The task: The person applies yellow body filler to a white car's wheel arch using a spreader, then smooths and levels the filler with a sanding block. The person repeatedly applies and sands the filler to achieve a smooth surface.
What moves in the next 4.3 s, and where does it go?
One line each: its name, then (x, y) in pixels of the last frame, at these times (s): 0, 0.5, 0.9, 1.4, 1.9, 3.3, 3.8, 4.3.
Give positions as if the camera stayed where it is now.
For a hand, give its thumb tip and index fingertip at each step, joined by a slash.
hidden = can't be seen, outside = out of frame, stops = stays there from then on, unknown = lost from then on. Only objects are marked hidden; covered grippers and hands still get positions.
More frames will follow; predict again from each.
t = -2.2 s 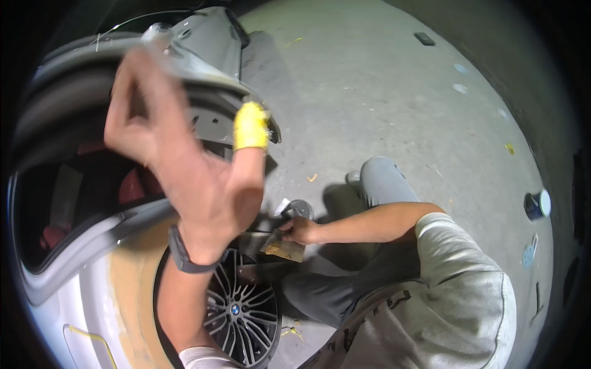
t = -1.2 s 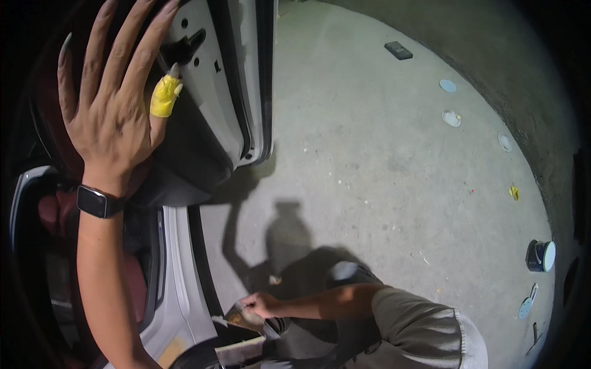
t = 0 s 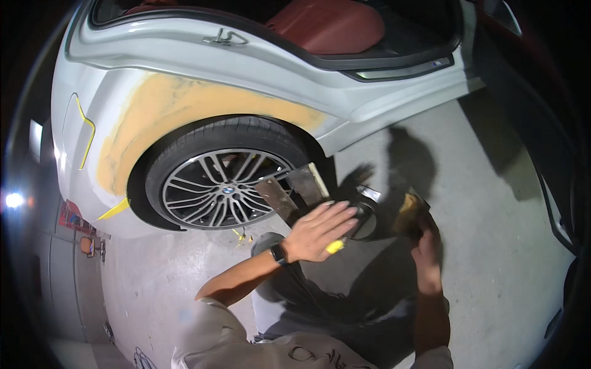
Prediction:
small metal filler spreader: (409, 212) (309, 172) (182, 108) (169, 95) (167, 104) (203, 113) (231, 113) (355, 154)
wide dark steel smoothing blade: (307, 185) (307, 185) (307, 185) (307, 185) (307, 185) (307, 185) (314, 188) (319, 190)
left hand: (338, 241)/(353, 221) (230, 174)/(234, 147) (230, 172)/(236, 151) (229, 177)/(231, 156) (231, 177)/(234, 158) (223, 173)/(228, 159) (223, 171)/(229, 156) (313, 198)/(318, 200)
right hand: (421, 216)/(416, 208) (313, 180)/(314, 168) (197, 125)/(186, 106) (177, 119)/(171, 96) (166, 125)/(162, 103) (203, 129)/(198, 110) (240, 128)/(230, 114) (350, 170)/(353, 158)

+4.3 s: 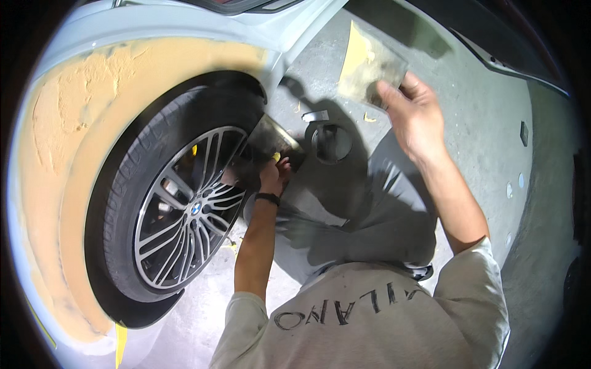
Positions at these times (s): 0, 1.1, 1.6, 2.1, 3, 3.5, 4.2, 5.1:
small metal filler spreader: (371, 69) (342, 130) (372, 129) (268, 184) (222, 156) (219, 144) (236, 156) (212, 156)
wide dark steel smoothing blade: (272, 148) (319, 134) (229, 164) (149, 121) (126, 89) (138, 56) (134, 131) (110, 85)
left hand: (274, 158)/(279, 158) (300, 137)/(301, 121) (234, 194)/(233, 158) (93, 215)/(106, 143) (70, 191)/(77, 137) (73, 164)/(87, 101) (102, 210)/(93, 170) (58, 161)/(67, 110)
right hand: (377, 86)/(367, 74) (351, 151)/(342, 144) (367, 117)/(340, 100) (250, 159)/(207, 117) (228, 129)/(167, 102) (228, 119)/(173, 76) (236, 126)/(179, 119) (227, 122)/(165, 84)

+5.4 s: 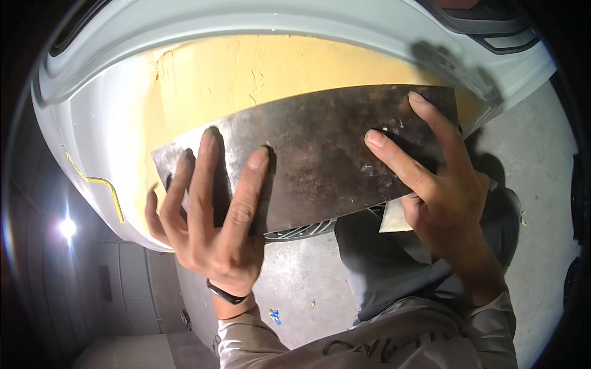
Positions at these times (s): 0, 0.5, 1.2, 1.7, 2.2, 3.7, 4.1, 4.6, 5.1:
small metal filler spreader: (397, 215) (389, 227) (380, 222) (401, 231) (402, 206) (394, 208) (388, 229) (383, 217) (391, 225)
wide dark steel smoothing blade: (311, 159) (302, 151) (287, 121) (311, 174) (328, 128) (318, 164) (311, 142) (305, 112) (305, 158)
left hand: (252, 177)/(257, 149) (226, 169)/(250, 130) (210, 133)/(232, 87) (245, 199)/(249, 169) (242, 154)/(262, 112) (265, 180)/(273, 166) (214, 162)/(231, 122) (204, 130)/(230, 80) (243, 177)/(238, 146)
right hand: (428, 176)/(377, 137) (420, 191)/(381, 143) (415, 179)/(380, 120) (426, 197)/(376, 158) (421, 171)/(396, 121) (409, 182)/(374, 151) (411, 192)/(390, 145) (403, 173)/(385, 114) (416, 185)/(377, 142)

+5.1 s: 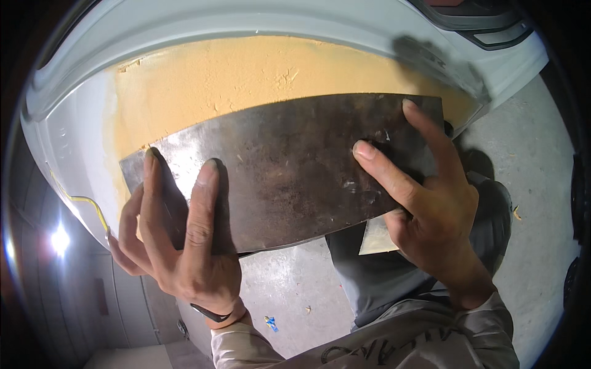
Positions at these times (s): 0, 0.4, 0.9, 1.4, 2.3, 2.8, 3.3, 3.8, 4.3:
small metal filler spreader: (379, 236) (383, 247) (377, 225) (385, 233) (384, 236) (378, 230) (401, 234) (401, 253) (378, 237)
wide dark steel smoothing blade: (284, 171) (293, 191) (287, 124) (288, 156) (291, 139) (282, 124) (301, 168) (311, 197) (284, 125)
left hand: (223, 193)/(213, 163) (230, 213)/(229, 180) (192, 147)/(220, 93) (209, 175)/(211, 135) (190, 170)/(215, 117) (191, 144)/(213, 96) (225, 193)/(225, 157) (233, 226)/(233, 195) (179, 147)/(198, 95)
right hand: (404, 191)/(361, 150) (407, 208)/(368, 167) (402, 177)/(377, 117) (418, 190)/(373, 140) (407, 192)/(381, 132) (409, 182)/(381, 118) (431, 187)/(386, 139) (428, 208)/(378, 169) (403, 184)/(376, 118)

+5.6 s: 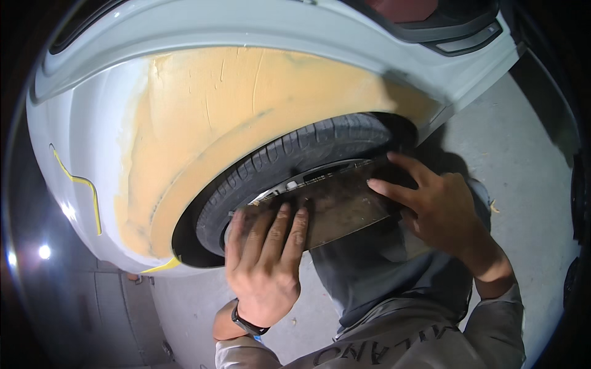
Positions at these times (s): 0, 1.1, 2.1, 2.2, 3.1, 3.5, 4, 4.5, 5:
small metal filler spreader: (416, 242) (181, 53) (256, 193) (330, 199) (344, 100) (326, 148) (445, 239) (506, 181) (456, 241)
wide dark steel smoothing blade: (319, 208) (430, 220) (378, 281) (381, 264) (376, 251) (382, 244) (415, 195) (466, 181) (471, 166)
left hand: (288, 244)/(299, 210) (401, 236)/(410, 229) (397, 233)/(405, 223) (395, 237)/(404, 227) (363, 267)/(374, 262) (368, 259)/(376, 256) (383, 232)/(388, 209) (419, 194)/(431, 166) (435, 169)/(441, 144)
right hand: (406, 205)/(380, 185) (223, 43)/(164, 55) (281, 233)/(253, 210) (354, 234)/(331, 212) (355, 133)/(350, 95) (360, 154)/(344, 128) (456, 229)/(461, 211) (517, 171)/(521, 154) (467, 234)/(471, 211)

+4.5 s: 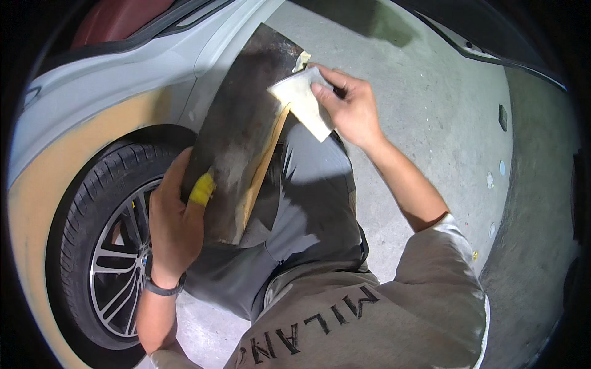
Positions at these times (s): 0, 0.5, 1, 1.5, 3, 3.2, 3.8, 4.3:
small metal filler spreader: (305, 101) (277, 200) (294, 120) (99, 145) (275, 87) (308, 110) (275, 177) (268, 182)
wide dark steel smoothing blade: (242, 137) (248, 115) (243, 179) (215, 247) (225, 220) (223, 167) (221, 103) (217, 122)
left hand: (194, 189)/(193, 151) (206, 149)/(204, 118) (222, 220)/(220, 199) (209, 283)/(202, 264) (213, 263)/(207, 245) (203, 222)/(195, 200) (187, 149)/(182, 123) (189, 172)/(187, 147)
right hand: (313, 84)/(311, 65) (285, 184)/(273, 160) (302, 113)/(295, 102) (123, 163)/(95, 147) (285, 85)/(275, 71) (311, 95)/(305, 78) (287, 158)/(273, 127) (284, 147)/(266, 113)

